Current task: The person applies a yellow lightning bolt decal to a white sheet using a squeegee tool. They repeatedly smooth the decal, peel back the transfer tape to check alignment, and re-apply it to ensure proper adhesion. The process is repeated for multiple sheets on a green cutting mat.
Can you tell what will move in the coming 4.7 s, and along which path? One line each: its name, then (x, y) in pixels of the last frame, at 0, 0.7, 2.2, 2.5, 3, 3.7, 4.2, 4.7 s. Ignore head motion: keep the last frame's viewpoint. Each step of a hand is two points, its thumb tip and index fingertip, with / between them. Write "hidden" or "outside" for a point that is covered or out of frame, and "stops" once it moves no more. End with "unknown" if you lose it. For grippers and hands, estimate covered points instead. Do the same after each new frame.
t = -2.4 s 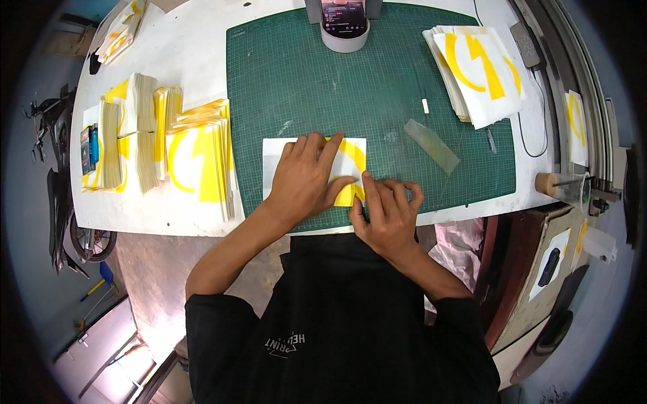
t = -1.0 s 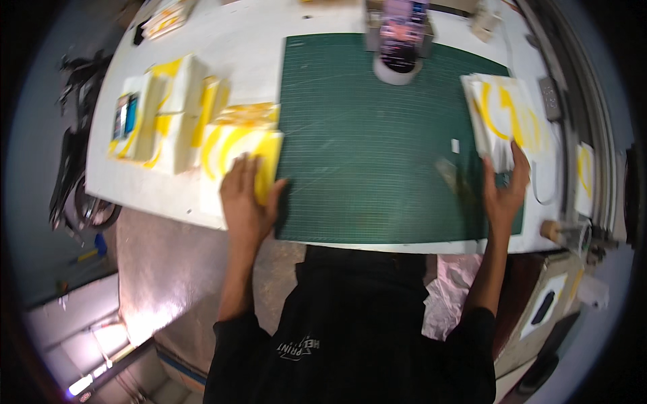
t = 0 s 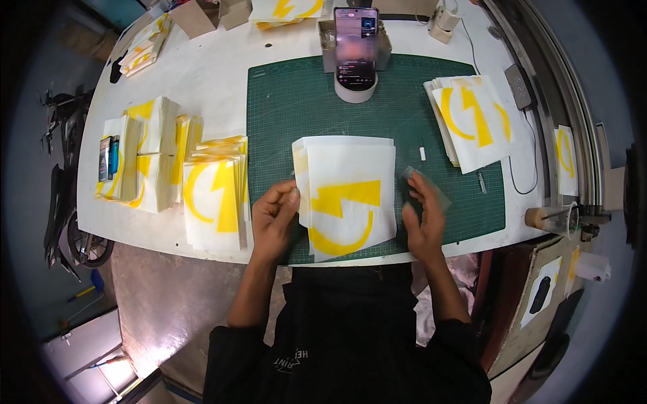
white paper sheet with yellow lightning logo: (349, 198) (426, 169) (351, 206) (359, 214) (361, 231) (354, 210) (350, 197) (353, 179)
left hand: (296, 194)/(303, 179) (305, 193)/(303, 180) (304, 223)/(294, 170) (306, 203)/(293, 170) (313, 214)/(314, 189) (322, 211)/(326, 207) (321, 202)/(332, 186) (322, 182)/(330, 173)
right hand: (393, 212)/(409, 179) (474, 168)/(473, 165) (387, 189)/(389, 181) (416, 208)/(422, 206) (431, 248)/(396, 223) (392, 185)/(370, 184) (397, 171)/(375, 169) (401, 175)/(389, 176)

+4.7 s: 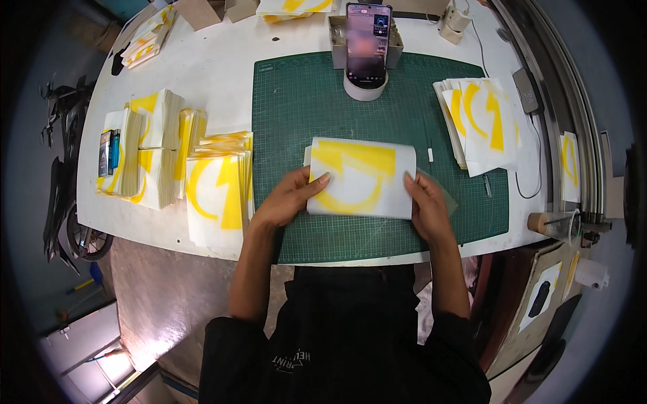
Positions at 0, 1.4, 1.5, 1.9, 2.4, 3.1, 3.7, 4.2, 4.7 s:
white paper sheet with yellow lightning logo: (361, 179) (353, 163) (354, 166) (354, 170) (350, 173) stops
left hand: (329, 180)/(337, 172) (337, 215)/(354, 196) (338, 216)/(354, 198) (345, 234)/(344, 199) (326, 229)/(322, 196) (323, 220)/(329, 198) (326, 220)/(327, 169) (325, 223)/(314, 142) (334, 217)/(326, 134)
right hand: (408, 175)/(396, 176) (378, 214)/(378, 202) (379, 217)/(379, 204) (376, 230)/(382, 213) (359, 233)/(365, 213) (376, 217)/(377, 196) (374, 220)/(379, 165) (380, 228)/(381, 140) (386, 224)/(381, 140)

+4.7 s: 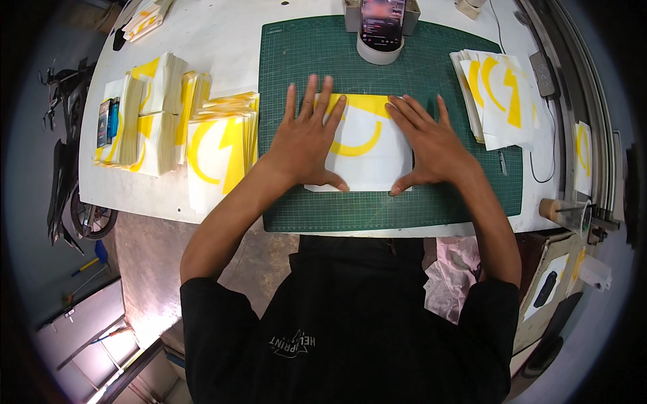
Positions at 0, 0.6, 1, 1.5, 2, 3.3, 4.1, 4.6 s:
white paper sheet with yellow lightning logo: (362, 142) (359, 144) (359, 143) (359, 141) (363, 157) (361, 158) (362, 158) (367, 174)
left hand: (342, 185)/(336, 97) (346, 187)/(350, 102) (324, 192)/(328, 99) (333, 183)/(333, 99) (343, 192)/(345, 168) (353, 211)/(345, 178) (329, 205)/(322, 178) (392, 235)/(380, 187)
right hand: (397, 194)/(394, 106) (398, 197)/(387, 106) (342, 194)/(339, 104) (376, 176)/(382, 114) (382, 195)/(378, 175) (376, 213)/(380, 183) (406, 194)/(415, 171) (386, 162)/(386, 145)

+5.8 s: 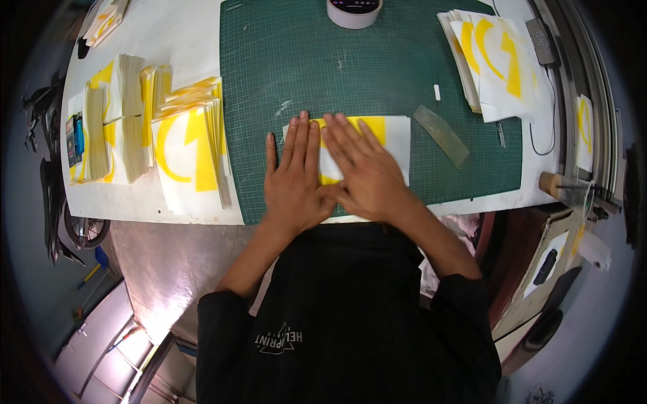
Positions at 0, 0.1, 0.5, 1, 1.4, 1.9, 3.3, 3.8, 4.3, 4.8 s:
white paper sheet with yellow lightning logo: (348, 150) (347, 151) (357, 137) (368, 142) (367, 142) (365, 143) (371, 135) (372, 134) (367, 127) (355, 126)
translucent plastic squeegee: (441, 135) (441, 135) (445, 135) (359, 169) (443, 145) (436, 104) (402, 199) (392, 198) (384, 173) (461, 134)
left hand: (346, 178)/(312, 123) (348, 178)/(310, 124) (361, 164)/(315, 119) (350, 183)/(327, 133) (342, 181)/(323, 131) (344, 182)/(322, 128) (374, 152)/(382, 117) (376, 157)/(393, 130) (375, 199)/(393, 132) (373, 173)/(378, 122)
right hand: (320, 190)/(331, 127) (349, 176)/(366, 119) (440, 139)/(463, 120) (364, 183)/(364, 159) (428, 158)/(436, 141) (424, 115)/(431, 98) (418, 204)/(414, 198) (403, 201)/(400, 195) (394, 177)/(392, 164) (455, 152)/(467, 135)

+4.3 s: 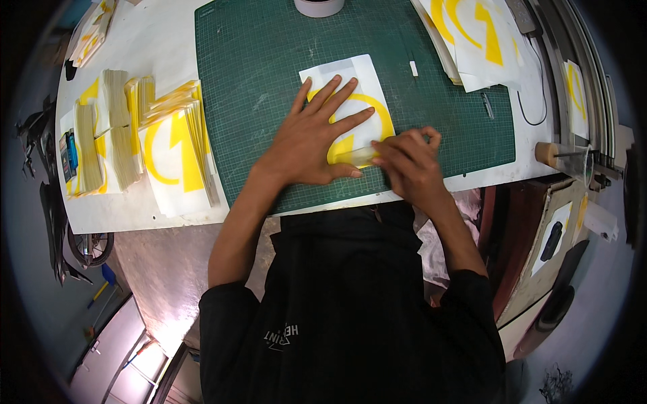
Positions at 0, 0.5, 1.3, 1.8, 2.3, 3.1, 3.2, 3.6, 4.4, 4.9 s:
white paper sheet with yellow lightning logo: (348, 112) (335, 113) (177, 157) (170, 174) stops
white paper sheet with yellow lightning logo: (483, 39) (483, 39) (483, 39) (474, 43) (345, 130) (351, 143) (360, 156) (369, 152) (357, 148) (353, 143)
translucent plastic squeegee: (366, 155) (444, 108) stops
left hand: (363, 183)/(374, 114) (358, 157)/(357, 105) (162, 161)/(137, 149) (302, 145)/(271, 109) (289, 126)/(295, 112) (279, 127)/(299, 138) (284, 129)/(298, 137) (311, 150)/(312, 121) (280, 129)/(265, 107) (304, 125)/(317, 117)
right hand: (381, 160)/(376, 146) (442, 129)/(452, 110) (461, 84)/(472, 71) (464, 92)/(466, 70) (420, 162)/(412, 148) (415, 137)/(419, 134) (428, 143)/(433, 140) (436, 134)/(439, 132) (412, 162)/(384, 133) (431, 120)/(390, 117)

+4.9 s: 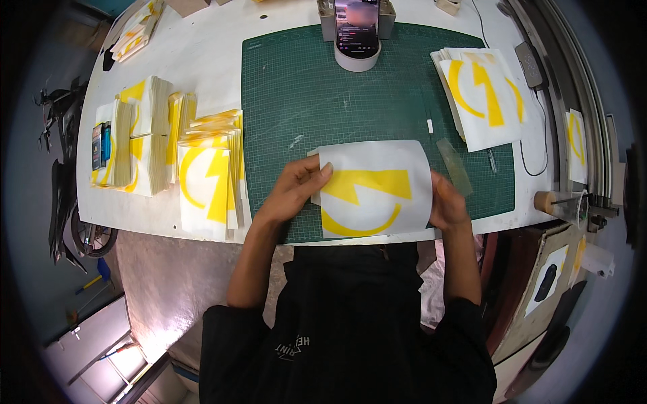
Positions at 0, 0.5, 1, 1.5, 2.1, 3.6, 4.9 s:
white paper sheet with yellow lightning logo: (373, 189) (373, 188) (369, 147) (362, 151) (356, 153) (359, 161) (361, 163)
left hand: (333, 168)/(345, 163) (326, 158)/(341, 172) (339, 184)/(311, 129) (336, 199)/(330, 180) (347, 202)/(356, 184) (374, 236)/(362, 194) (338, 213)/(335, 123)
right hand: (441, 174)/(406, 169) (426, 166)/(409, 165) (402, 172)/(420, 140) (393, 175)/(412, 143) (391, 198)/(389, 184) (397, 216)/(402, 198) (356, 214)/(343, 128)

